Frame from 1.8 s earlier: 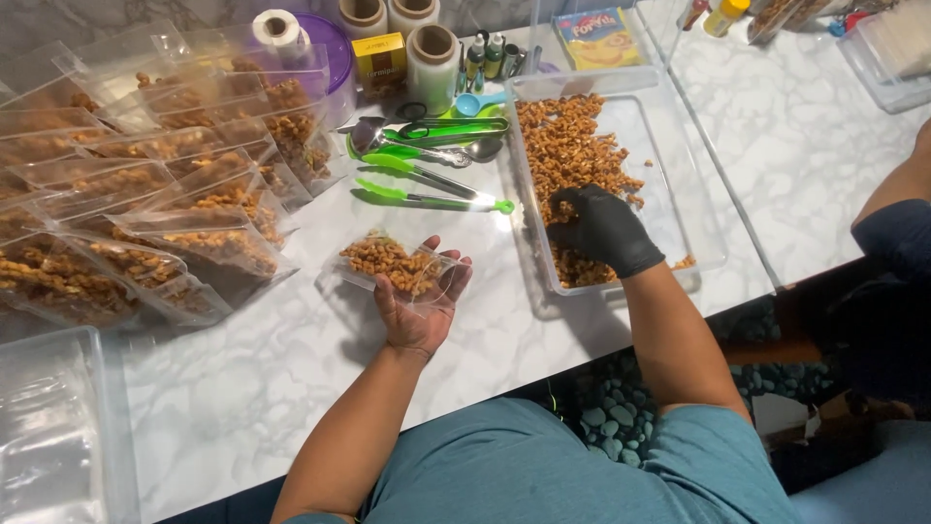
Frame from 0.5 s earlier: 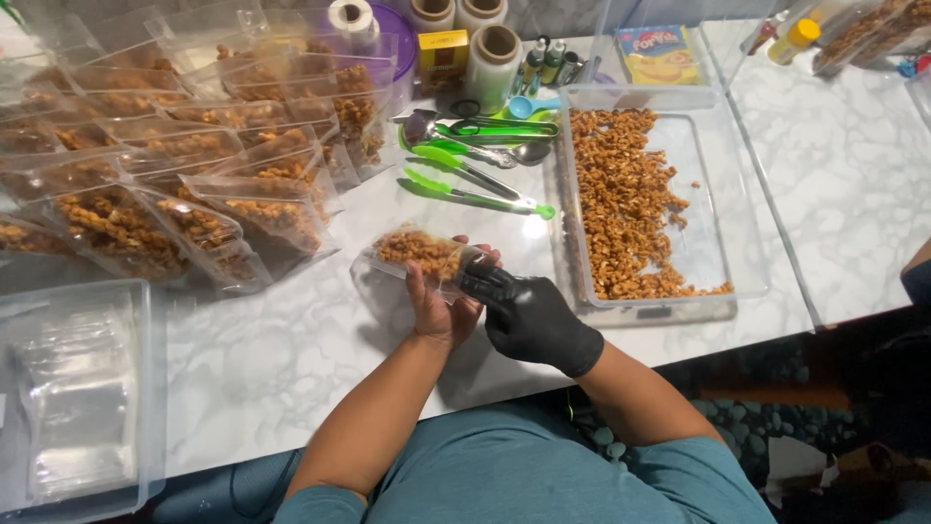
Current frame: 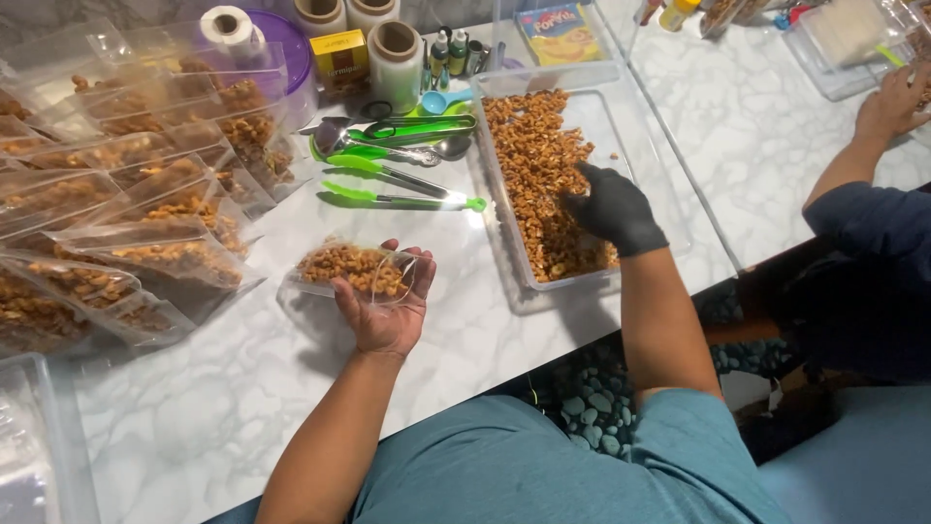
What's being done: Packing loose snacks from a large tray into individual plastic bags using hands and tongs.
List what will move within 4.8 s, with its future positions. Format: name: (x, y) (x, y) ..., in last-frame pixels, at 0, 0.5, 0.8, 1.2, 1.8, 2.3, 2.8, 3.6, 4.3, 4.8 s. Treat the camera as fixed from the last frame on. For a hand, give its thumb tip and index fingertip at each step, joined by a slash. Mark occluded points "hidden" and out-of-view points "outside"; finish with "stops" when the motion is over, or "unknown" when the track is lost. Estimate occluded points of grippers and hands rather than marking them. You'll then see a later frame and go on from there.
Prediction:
clear plastic zip bag of snacks: (354, 271) (359, 271) (359, 272) (352, 272) (348, 273) (342, 276) (354, 279) (392, 236) (410, 287) (386, 300)
handful of brown snack pieces: hidden (549, 206) (569, 195) (555, 191) (385, 272) hidden hidden hidden hidden hidden
left hand: (331, 281)/(391, 241) (333, 280)/(393, 241) (333, 282)/(391, 241) (331, 285)/(387, 241) (330, 289)/(382, 246) (322, 286)/(382, 242) (322, 291)/(399, 241) (471, 329)/(458, 326) (431, 279)/(398, 240) (383, 258)/(361, 234)
right hand: (566, 199)/(576, 166) (523, 230)/(544, 198) (561, 204)/(563, 186) (547, 201)/(545, 181) (400, 284)/(400, 274) (433, 311)/(395, 290) (414, 291)/(400, 293) (423, 224)/(420, 223) (419, 251)/(414, 246) (389, 237)/(388, 238)

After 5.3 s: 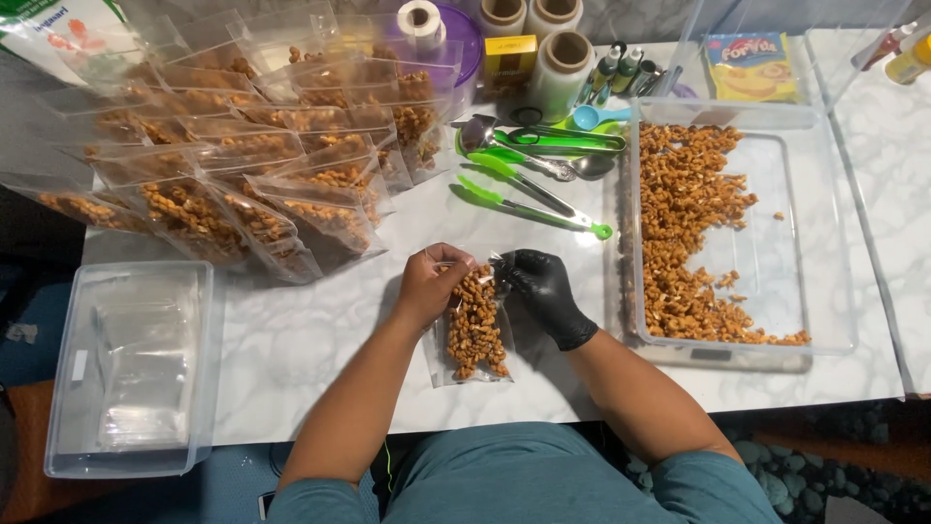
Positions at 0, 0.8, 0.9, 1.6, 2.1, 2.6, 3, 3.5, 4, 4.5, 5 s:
clear plastic zip bag of snacks: (473, 323) (471, 330) (469, 333) (469, 341) (468, 342) (467, 344) (468, 345) (468, 334) (469, 340) (473, 349) (469, 351)
left hand: (471, 261)/(467, 260) (470, 260)/(469, 270) (469, 258)/(472, 269) (464, 258)/(484, 270) (466, 259)/(485, 271) (470, 259)/(490, 272) (487, 278)/(489, 266) (477, 269)/(475, 252) (479, 284)/(470, 249) (484, 290)/(474, 261) (485, 291)/(473, 260)
right hand: (496, 267)/(494, 267) (497, 274)/(494, 254) (495, 277)/(490, 255) (497, 282)/(497, 272) (501, 270)/(500, 291) (493, 286)/(498, 293) (496, 286)/(501, 287) (501, 278)/(495, 263) (503, 279)/(493, 255) (493, 289)/(485, 259) (493, 298)/(486, 270)

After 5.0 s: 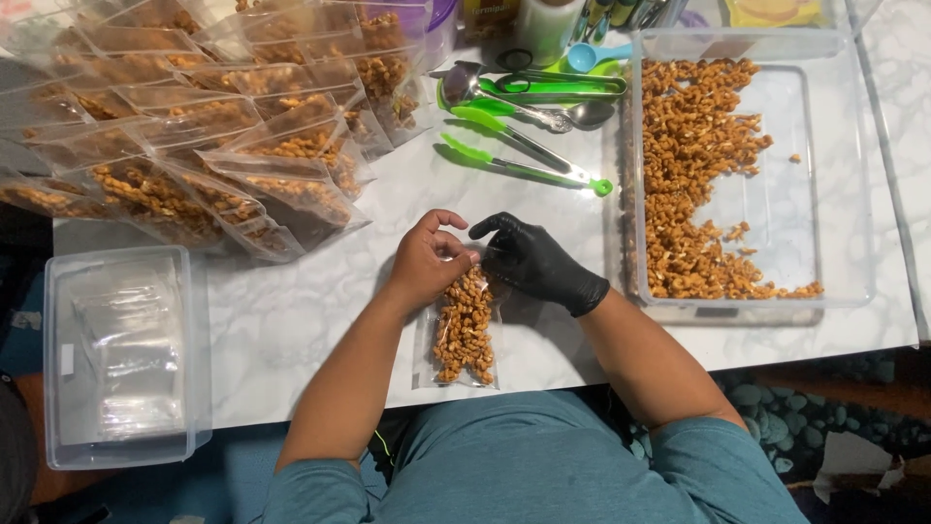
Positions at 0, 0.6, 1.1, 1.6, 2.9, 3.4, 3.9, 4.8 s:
left hand: (477, 259)/(462, 226) (453, 257)/(455, 219) (438, 250)/(439, 212) (441, 253)/(434, 213) (460, 263)/(450, 216) (469, 269)/(460, 220) (458, 251)/(436, 210) (475, 256)/(447, 211)
right hand: (485, 266)/(475, 237) (489, 266)/(479, 238) (494, 261)/(482, 237) (491, 261)/(483, 238) (489, 264)/(480, 244) (485, 265)/(479, 245) (494, 254)/(484, 223) (490, 259)/(484, 214)

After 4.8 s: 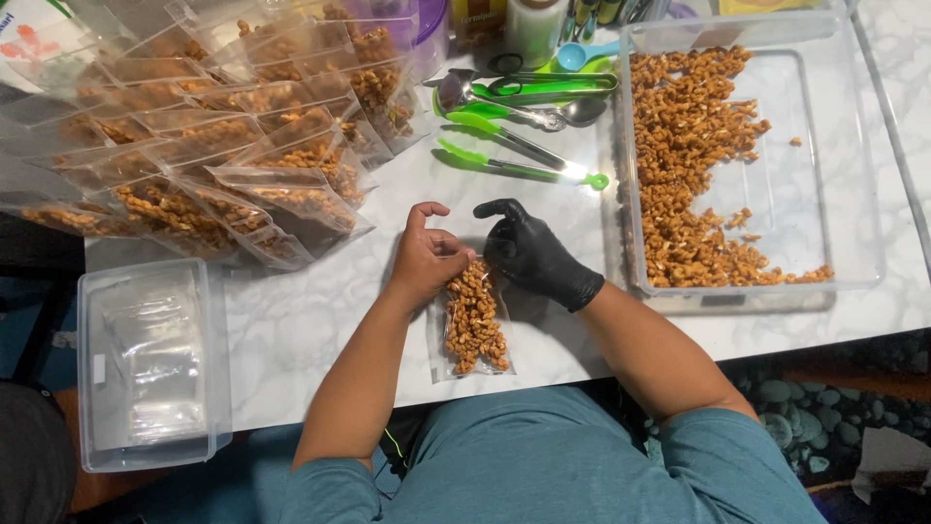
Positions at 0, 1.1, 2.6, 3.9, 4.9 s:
clear plastic zip bag of snacks: (473, 317) (468, 309) (472, 315) (469, 228) (472, 220)
left hand: (474, 255)/(444, 212) (461, 247)/(431, 213) (470, 254)/(437, 219) (422, 215)/(432, 233) (424, 220)/(436, 235)
right hand: (487, 256)/(480, 213) (482, 254)/(476, 209) (484, 257)/(479, 216) (496, 212)/(493, 218) (512, 201)/(505, 206)

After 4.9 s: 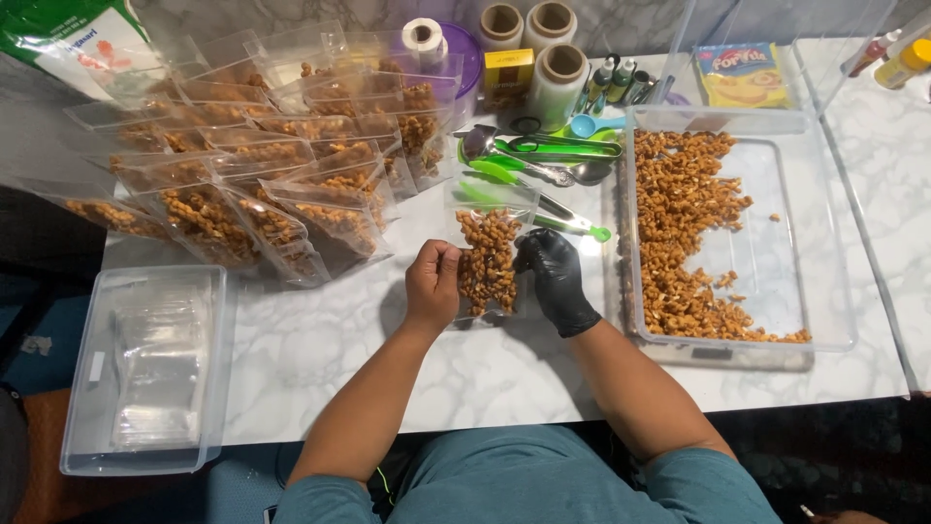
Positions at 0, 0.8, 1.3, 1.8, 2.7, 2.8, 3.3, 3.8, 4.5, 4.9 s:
clear plastic zip bag of snacks: (489, 253) (488, 257) (513, 225) (511, 224) (484, 206) (482, 208) (492, 207) (487, 204) (479, 201) (488, 203)
left hand: (447, 248)/(455, 264) (448, 251)/(454, 265) (465, 280)/(477, 255) (483, 275)/(476, 281) (480, 266)/(487, 254) (484, 267)/(491, 263) (485, 267)/(486, 261) (473, 272)/(476, 267) (475, 273)/(477, 279) (474, 271)/(476, 266)
right hand: (526, 241)/(519, 244) (523, 232)/(517, 244) (561, 204)/(557, 214) (558, 212)/(570, 213) (498, 278)/(494, 270) (502, 273)/(500, 268) (505, 268)/(505, 270) (496, 276)/(504, 273) (500, 270)/(496, 268) (501, 274)/(503, 280)

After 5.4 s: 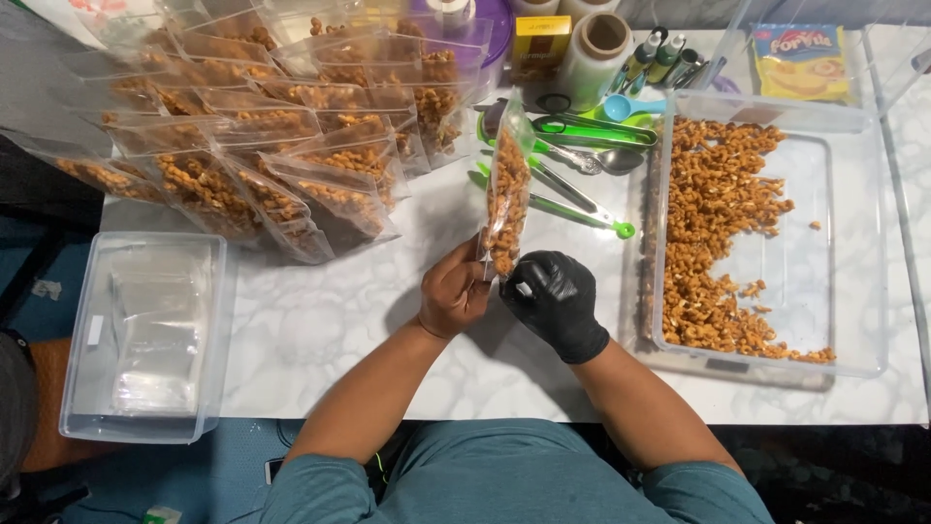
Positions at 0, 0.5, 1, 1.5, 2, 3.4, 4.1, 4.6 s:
clear plastic zip bag of snacks: (508, 195) (505, 191) (502, 192) (497, 191) (506, 195) (534, 199) (504, 222) (506, 221)
left hand: (492, 271)/(494, 275) (495, 269)/(488, 277) (487, 265)/(490, 271) (487, 267)/(488, 269) (500, 279)/(494, 257) (485, 264)/(482, 232) (459, 238)/(462, 243) (466, 245)/(465, 254)
right hand: (513, 274)/(518, 280) (518, 266)/(520, 271) (509, 268)/(517, 273) (521, 268)/(519, 270) (513, 273)/(517, 272) (547, 231)/(542, 240) (530, 239)/(535, 241) (530, 241)/(535, 240)

